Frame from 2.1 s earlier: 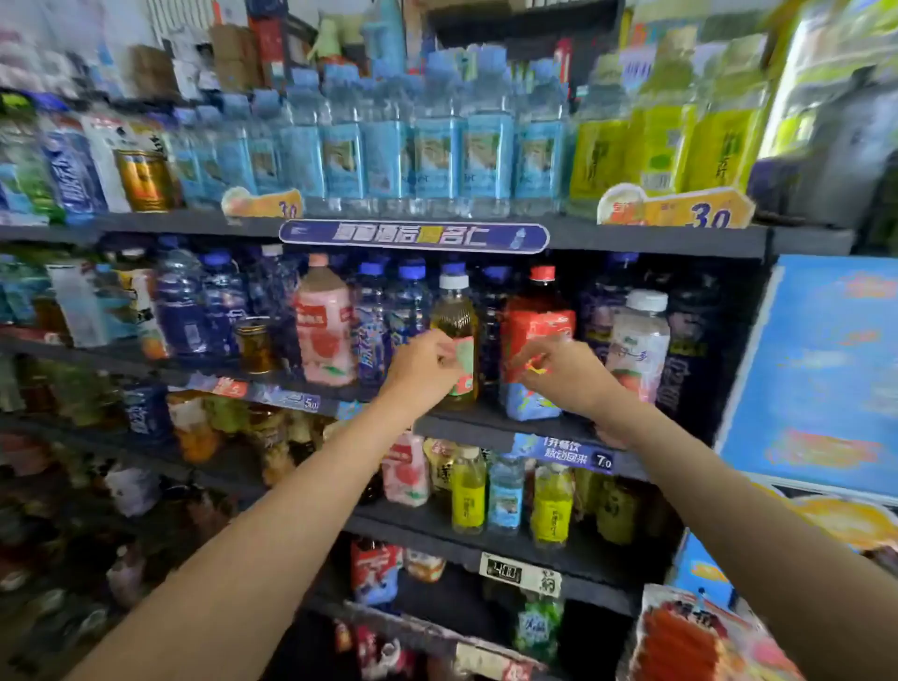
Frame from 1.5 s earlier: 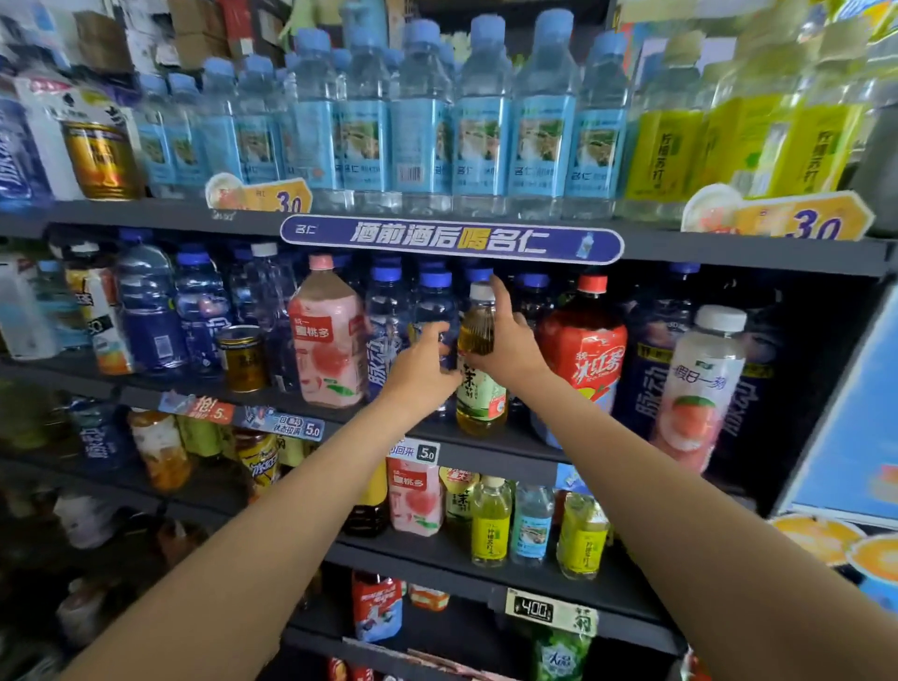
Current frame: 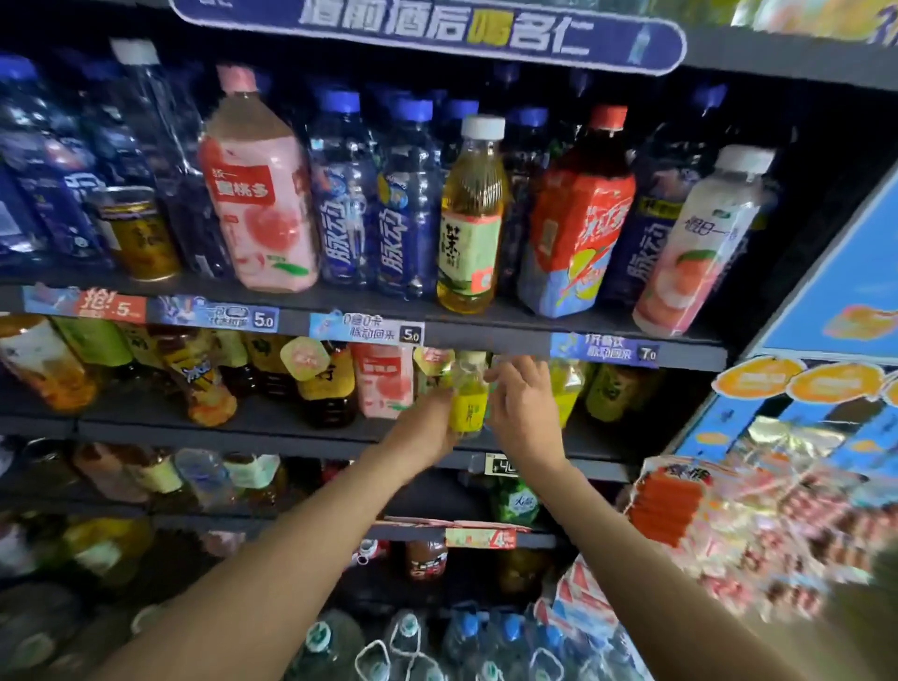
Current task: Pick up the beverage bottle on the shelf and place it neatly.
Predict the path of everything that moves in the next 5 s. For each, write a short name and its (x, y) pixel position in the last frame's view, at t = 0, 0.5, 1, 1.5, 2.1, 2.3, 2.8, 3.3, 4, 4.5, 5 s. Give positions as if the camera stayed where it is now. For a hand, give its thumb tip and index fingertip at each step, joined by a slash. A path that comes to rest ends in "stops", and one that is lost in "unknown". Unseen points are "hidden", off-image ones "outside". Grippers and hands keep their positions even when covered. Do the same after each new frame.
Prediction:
small yellow-label lemon soda bottle: (469, 396) (460, 398) (439, 439) (520, 107) outside outside stops
small yellow-label lemon soda bottle: (564, 390) (564, 390) (564, 390) (564, 390) (564, 390) (564, 390) (564, 390) (564, 390) (564, 390) (561, 384) (549, 427)
white-capped peach drink bottle: (700, 246) (700, 246) (700, 246) (700, 246) (700, 246) (700, 246) (700, 246) (705, 248) (672, 415) (619, 419) (603, 406)
left hand: (453, 423)/(461, 390) (429, 424)/(443, 379) (446, 475)/(430, 397) (530, 125)/(524, 32) outside outside outside (682, 255)/(695, 218) (565, 430)/(564, 419) (573, 386)/(539, 351) (570, 429)/(529, 403)
right hand: (502, 384)/(490, 377) (452, 368)/(472, 354) (417, 374)/(455, 388) outside outside outside outside (689, 234)/(767, 139) (644, 408)/(697, 379) (602, 425)/(640, 396) (585, 408)/(623, 381)

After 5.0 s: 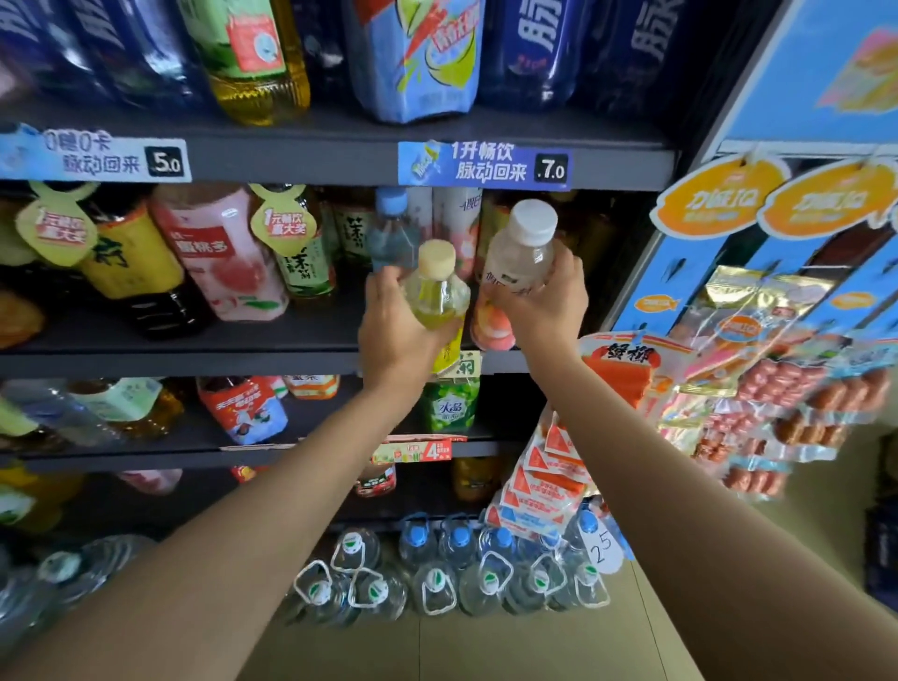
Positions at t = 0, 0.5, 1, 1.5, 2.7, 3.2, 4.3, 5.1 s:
small yellow-label lemon soda bottle: (436, 306) (396, 296) (402, 292) (345, 161) hidden hidden hidden hidden
white-capped peach drink bottle: (514, 275) (472, 266) (459, 247) (455, 276) (455, 276) (455, 276) (455, 276) hidden
left hand: (463, 306)/(409, 277) (418, 309)/(369, 260) (418, 296)/(375, 239) (368, 138)/(337, 38) unknown
right hand: (487, 278)/(541, 238) (446, 300)/(487, 277) (449, 305)/(481, 296) (343, 191)/(367, 126) unknown

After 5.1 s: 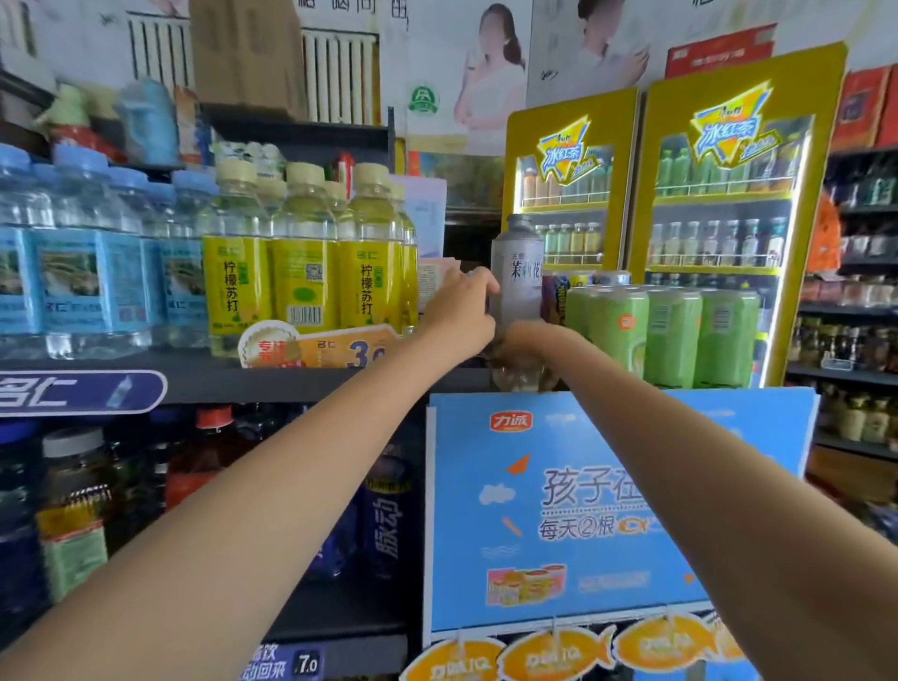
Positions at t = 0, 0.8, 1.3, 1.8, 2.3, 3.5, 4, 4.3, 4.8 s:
small yellow-label lemon soda bottle: (370, 260) (370, 260) (372, 275) (377, 273) (375, 265) (365, 276) (328, 233) stops
small yellow-label lemon soda bottle: (516, 371) (515, 196) (448, 231) (469, 203) (443, 247) (439, 225) (391, 234) (375, 219) (385, 230)
left hand: (482, 314)/(493, 282) (492, 192)/(506, 161) (402, 183)/(405, 167) (394, 252)/(405, 198) (396, 254)/(405, 208) (384, 244)/(396, 190) (348, 337)/(350, 323) (353, 337)/(360, 317) (345, 336)/(352, 326)
right hand: (484, 357)/(501, 354) (491, 222)/(491, 196) (429, 274)/(454, 228) (453, 251)/(452, 202) (438, 287)/(416, 250) (428, 277)/(413, 224) (376, 286)/(383, 228) (367, 270)/(364, 216) (375, 283)/(377, 231)

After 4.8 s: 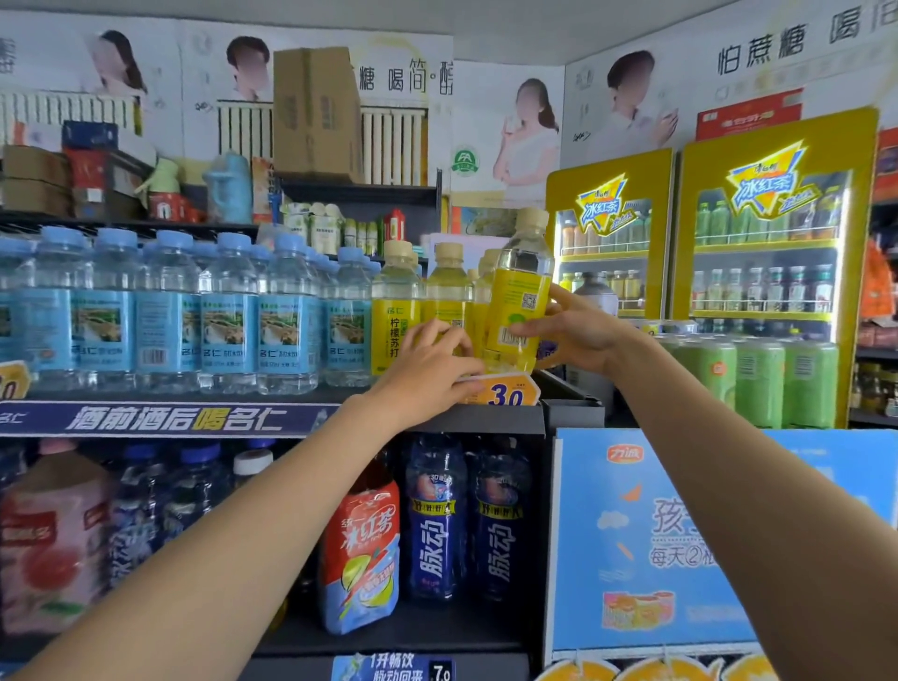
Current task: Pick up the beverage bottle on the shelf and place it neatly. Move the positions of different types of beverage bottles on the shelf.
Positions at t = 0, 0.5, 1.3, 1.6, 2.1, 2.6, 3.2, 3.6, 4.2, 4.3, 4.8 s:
small yellow-label lemon soda bottle: (518, 295) (505, 306) (499, 317) (501, 315) (500, 315) (505, 325) stops
white-capped jasmine tea bottle with green label: (254, 470) (254, 470) (254, 470) (254, 470) (254, 470) (254, 470) (254, 470) (254, 470) (192, 559) (180, 563) outside
left hand: (488, 380)/(484, 371) (486, 383)/(475, 372) (484, 361)/(470, 345) (481, 362)/(476, 338) (478, 368)/(472, 342) (451, 385)/(454, 367) (271, 595)/(284, 540) (192, 588)/(215, 536) (80, 644)/(113, 590) (103, 668)/(131, 609) outside
right hand: (511, 337)/(504, 295) (498, 349)/(497, 302) (487, 349)/(505, 305) (484, 336)/(502, 311) (484, 334)/(501, 316) (515, 309)/(534, 284) (351, 541)/(387, 491) (309, 539)/(367, 483) (222, 562)/(289, 532) (213, 573)/(279, 537) outside

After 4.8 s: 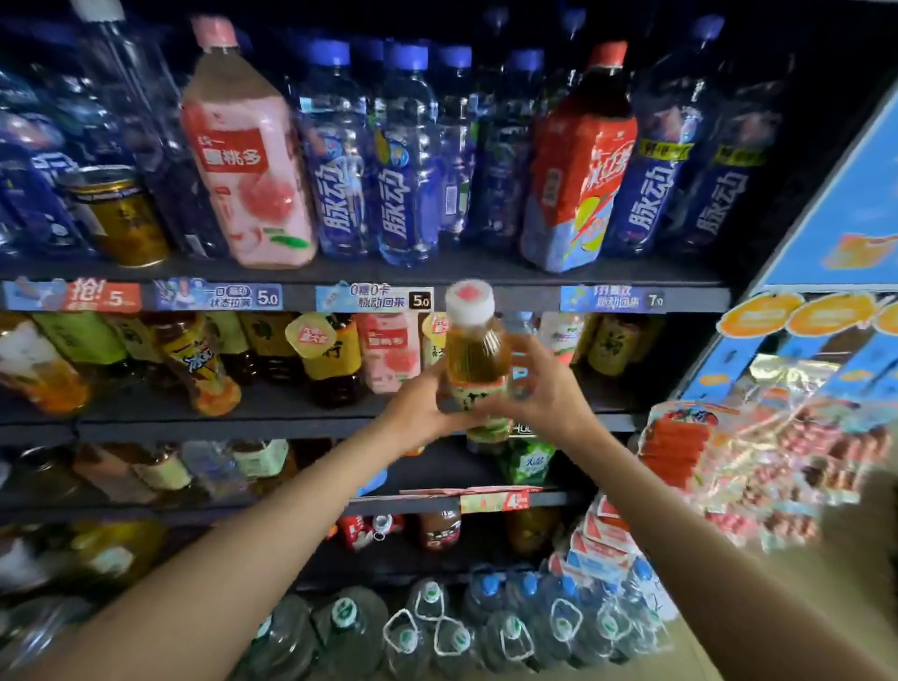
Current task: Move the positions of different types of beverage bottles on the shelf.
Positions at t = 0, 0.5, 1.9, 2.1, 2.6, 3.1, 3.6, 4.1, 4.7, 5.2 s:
white-capped jasmine tea bottle with green label: (478, 365) (477, 352) hidden (462, 355) stops
small light-blue soda water bottle: (521, 344) (521, 344) (467, 387) (338, 278) outside outside outside outside stops
large pink peach juice bottle: (248, 154) (248, 154) (248, 154) (248, 154) (248, 154) (248, 154) (248, 154) (248, 154) (244, 161) (217, 164)
left hand: (488, 420)/(476, 374) (474, 382)/(458, 356) (474, 443)/(485, 410) (343, 357)/(368, 310) outside outside outside (8, 4)/outside (150, 162)/(152, 82) (207, 203)/(188, 110)
right hand: (468, 404)/(495, 345) (480, 376)/(490, 338) (429, 335)/(456, 314) (224, 181)/(284, 154) unknown

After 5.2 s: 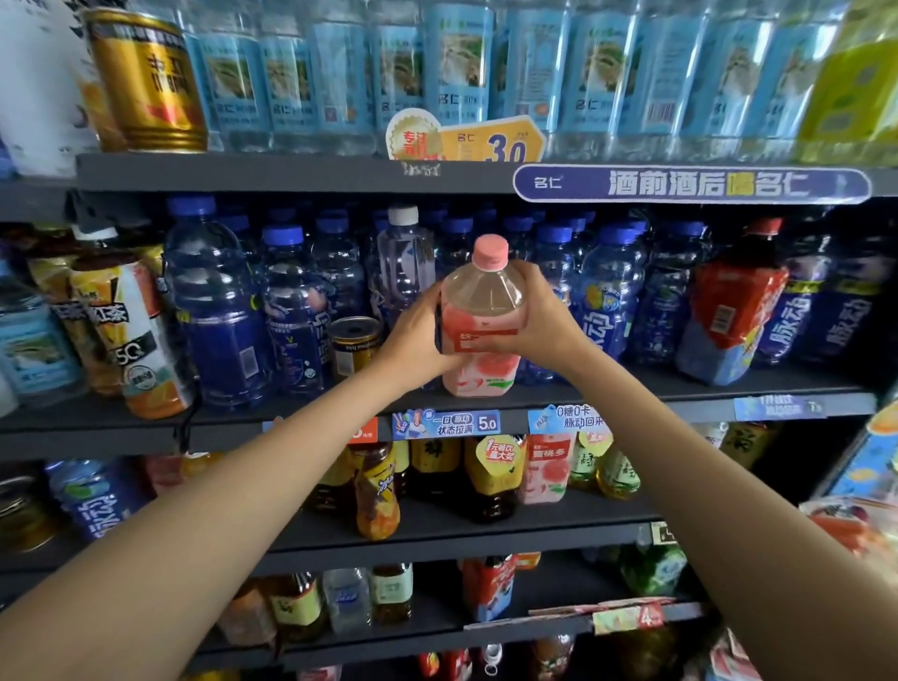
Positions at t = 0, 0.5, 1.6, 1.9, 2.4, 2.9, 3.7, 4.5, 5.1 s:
large pink peach juice bottle: (483, 319) (490, 316) (566, 481) (559, 476) (553, 468) (551, 460) (552, 458) (551, 460) (568, 489)
large dark tea bottle with yellow label: (494, 475) (494, 475) (494, 475) (494, 475) (494, 475) (500, 458) stops
left hand: (487, 351)/(465, 280) (490, 359)/(463, 276) (564, 501)/(537, 459) (554, 496)/(530, 493) (553, 484)/(520, 479) (553, 476)/(521, 480) (507, 480)/(469, 484) (489, 506)/(477, 502) (361, 470)/(357, 460)
right hand: (467, 345)/(501, 265) (469, 355)/(504, 251) (559, 500)/(577, 440) (552, 500)/(572, 454) (552, 502)/(569, 485) (546, 488)/(559, 478) (529, 499)/(572, 474) (537, 502)/(573, 488) (420, 458)/(416, 458)

